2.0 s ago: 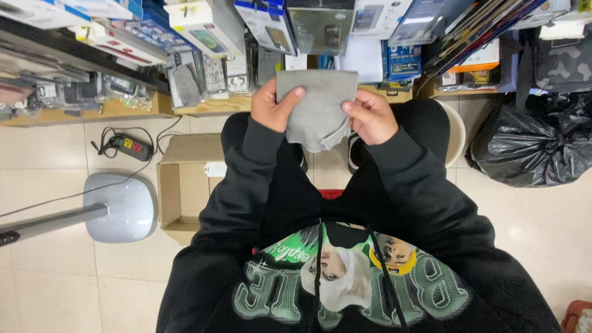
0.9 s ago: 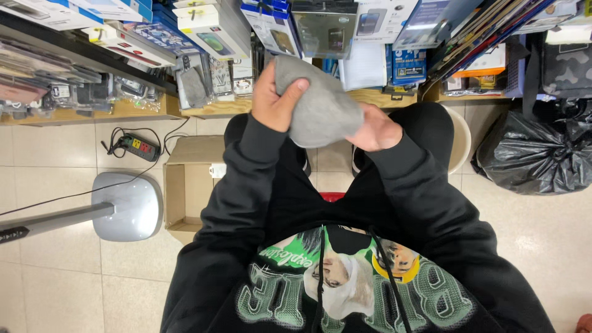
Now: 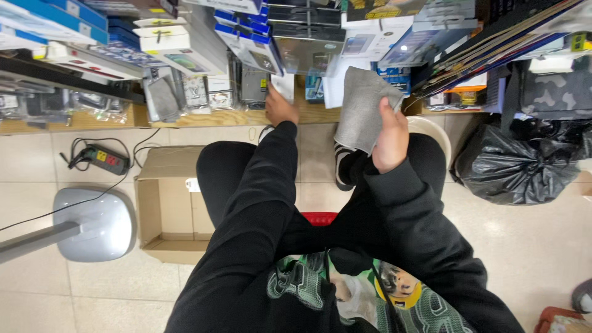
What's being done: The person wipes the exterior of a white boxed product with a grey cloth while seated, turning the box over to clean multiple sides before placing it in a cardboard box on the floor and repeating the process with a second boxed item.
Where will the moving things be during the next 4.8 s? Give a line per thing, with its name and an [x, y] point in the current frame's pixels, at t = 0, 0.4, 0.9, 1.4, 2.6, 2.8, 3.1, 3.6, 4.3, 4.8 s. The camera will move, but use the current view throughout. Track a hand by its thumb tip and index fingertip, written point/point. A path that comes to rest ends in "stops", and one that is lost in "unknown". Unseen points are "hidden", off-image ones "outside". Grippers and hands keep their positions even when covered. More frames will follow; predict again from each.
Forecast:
grey cloth: [364, 109] [376, 96] [370, 103] [365, 104] [359, 117] [354, 117] [347, 118] [347, 120] [363, 125] [303, 197]
white charging cable box: [283, 87] [300, 111] [311, 134] [309, 190] [310, 154] [307, 154] [302, 140] [304, 157] [298, 158] [315, 156]
left hand: [298, 100]/[267, 84] [317, 133]/[282, 127] [339, 173]/[273, 142] [291, 255]/[333, 187] [292, 167]/[311, 143] [279, 171]/[318, 153] [297, 156]/[300, 130] [309, 185]/[303, 137] [297, 191]/[305, 139] [294, 161]/[313, 130]
right hand: [384, 98]/[383, 96] [397, 87]/[395, 86] [391, 91]/[389, 88] [382, 91]/[379, 92] [364, 100]/[358, 105] [365, 102]/[358, 106] [360, 103]/[355, 108] [360, 104]/[355, 110] [370, 124]/[365, 122] [297, 224]/[300, 182]

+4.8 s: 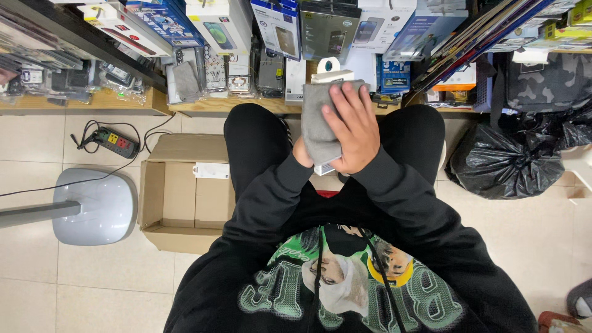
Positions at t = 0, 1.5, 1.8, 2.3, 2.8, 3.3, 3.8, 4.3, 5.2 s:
grey cloth: [324, 120] [339, 135] [327, 158] [319, 181] [329, 167] [377, 120] [336, 141] [331, 184] [336, 170]
white charging cable box: [328, 113] [331, 136] [325, 118] [291, 98] [331, 125] [332, 152] [313, 141] [286, 113] [305, 135]
left hand: [311, 108]/[328, 89] [317, 139]/[328, 117] [301, 131]/[321, 109] [265, 104]/[286, 82] [299, 146]/[312, 108] [326, 168]/[332, 125] [306, 133]/[304, 103] [270, 111]/[268, 83] [300, 151]/[291, 129]
right hand: [316, 149]/[322, 104] [327, 174]/[319, 132] [320, 197]/[302, 156] [327, 198]/[303, 180] [330, 208]/[310, 165] [355, 151]/[369, 115] [336, 174]/[333, 131] [331, 205]/[317, 179] [335, 162]/[334, 131]

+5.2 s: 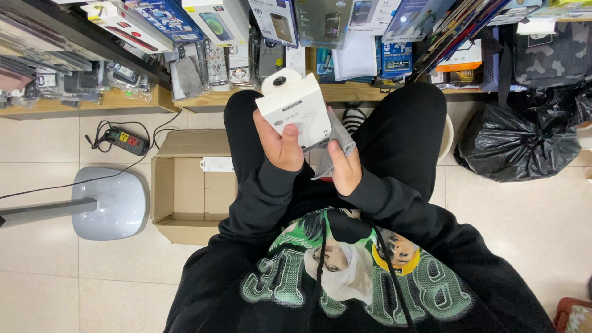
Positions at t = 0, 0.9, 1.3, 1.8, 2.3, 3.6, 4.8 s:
grey cloth: [331, 150] [338, 124] [338, 131] [347, 120] [348, 143] [347, 141] [352, 133]
white charging cable box: [296, 113] [321, 130] [318, 123] [323, 130] [326, 129] [326, 131] [330, 163]
left hand: [292, 129]/[282, 108] [328, 134]/[326, 108] [320, 127]/[323, 105] [327, 136]/[323, 110] [333, 138]/[328, 109] [334, 142]/[334, 107] [345, 162]/[339, 119]
right hand: [329, 141]/[328, 111] [344, 131]/[330, 106] [343, 146]/[329, 123] [352, 133]/[336, 111] [338, 150]/[329, 136] [364, 163]/[338, 125] [380, 147]/[344, 115]

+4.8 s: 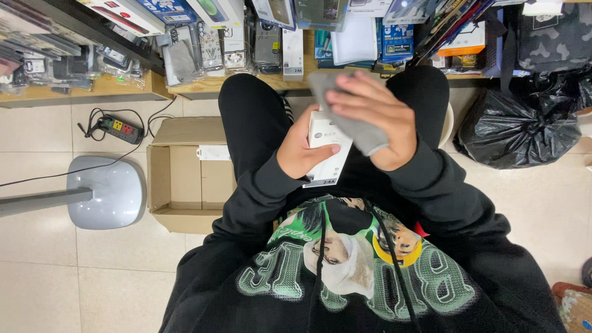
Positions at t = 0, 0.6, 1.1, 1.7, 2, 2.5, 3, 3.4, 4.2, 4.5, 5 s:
grey cloth: [350, 115] [372, 125] [329, 145] [347, 135] [358, 122] [329, 123] [364, 120] [327, 156] [364, 113] [308, 134] [307, 163]
white charging cable box: [327, 148] [322, 150] [318, 143] [314, 135] [319, 125] [317, 121] [305, 110] [324, 112] [302, 140] [286, 117] [256, 92]
left hand: [343, 147]/[337, 103] [337, 162]/[333, 116] [337, 143]/[333, 115] [323, 137]/[324, 115] [324, 133]/[321, 108] [328, 120]/[321, 96] [313, 118]/[297, 90] [324, 135]/[319, 112] [296, 132]/[292, 105] [292, 122]/[289, 87] [246, 88]/[253, 69]
right hand: [379, 129]/[342, 97] [392, 116]/[362, 109] [319, 172]/[314, 144] [341, 154]/[329, 129] [382, 129]/[355, 110] [328, 140]/[320, 115] [370, 123]/[355, 104] [322, 173]/[312, 153] [388, 114]/[365, 78] [304, 178]/[291, 127] [304, 197]/[293, 162]

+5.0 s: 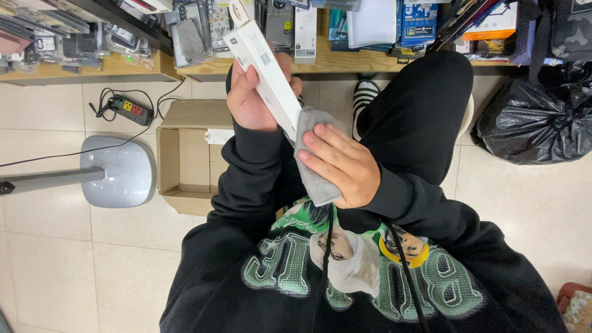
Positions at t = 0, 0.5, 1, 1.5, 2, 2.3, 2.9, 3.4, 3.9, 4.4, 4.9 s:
grey cloth: [317, 155] [342, 138] [346, 73] [313, 142] [369, 92] [321, 107] [325, 142] [312, 118] [317, 123] [322, 129] [358, 117]
white charging cable box: [266, 79] [274, 59] [325, 99] [284, 68] [316, 86] [298, 62] [248, 47] [281, 67] [276, 76] [279, 82] [295, 67]
left hand: [256, 73]/[263, 53] [232, 62]/[274, 17] [323, 102]/[305, 42] [271, 62]/[252, 24] [310, 79]/[286, 44] [296, 75]/[272, 41] [218, 38]/[216, 14] [265, 56]/[304, 56] [258, 68]/[283, 50] [253, 72]/[278, 51] [269, 76]/[282, 34]
right hand: [313, 190]/[303, 154] [354, 129]/[339, 104] [340, 147]/[346, 61] [320, 167]/[305, 137] [393, 101]/[371, 54] [327, 153]/[315, 96] [326, 155]/[311, 129] [294, 159]/[288, 116] [304, 159]/[300, 118] [313, 162]/[306, 127] [386, 102]/[381, 90]

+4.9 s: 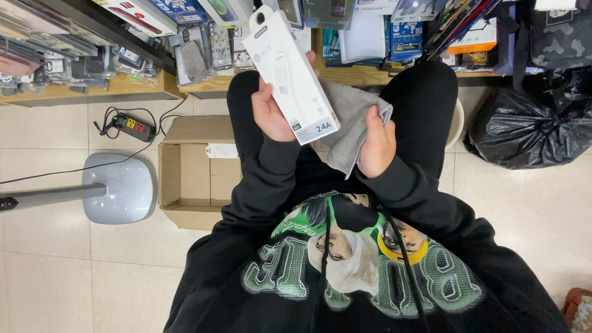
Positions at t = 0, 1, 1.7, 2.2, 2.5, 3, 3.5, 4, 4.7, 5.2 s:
grey cloth: [352, 125] [329, 86] [332, 75] [331, 85] [321, 110] [330, 150] [327, 89] [321, 115] [348, 125] [335, 136]
white charging cable box: [291, 80] [329, 116] [328, 121] [326, 118] [318, 104] [278, 67] [326, 108] [316, 83] [262, 69] [264, 99]
left hand: [268, 88]/[278, 50] [307, 102]/[328, 84] [307, 106]/[336, 94] [304, 100]/[334, 90] [289, 94]/[325, 78] [242, 61]/[283, 24] [326, 86]/[346, 72] [280, 82]/[323, 54] [224, 66]/[248, 26] [239, 135]/[232, 72]
right hand: [377, 109]/[372, 99] [316, 137]/[305, 86] [319, 109]/[311, 64] [324, 146]/[319, 80] [301, 158]/[291, 116] [336, 180]/[315, 142] [305, 134]/[311, 82] [306, 167]/[288, 124] [376, 124]/[354, 107] [349, 130]/[326, 111]

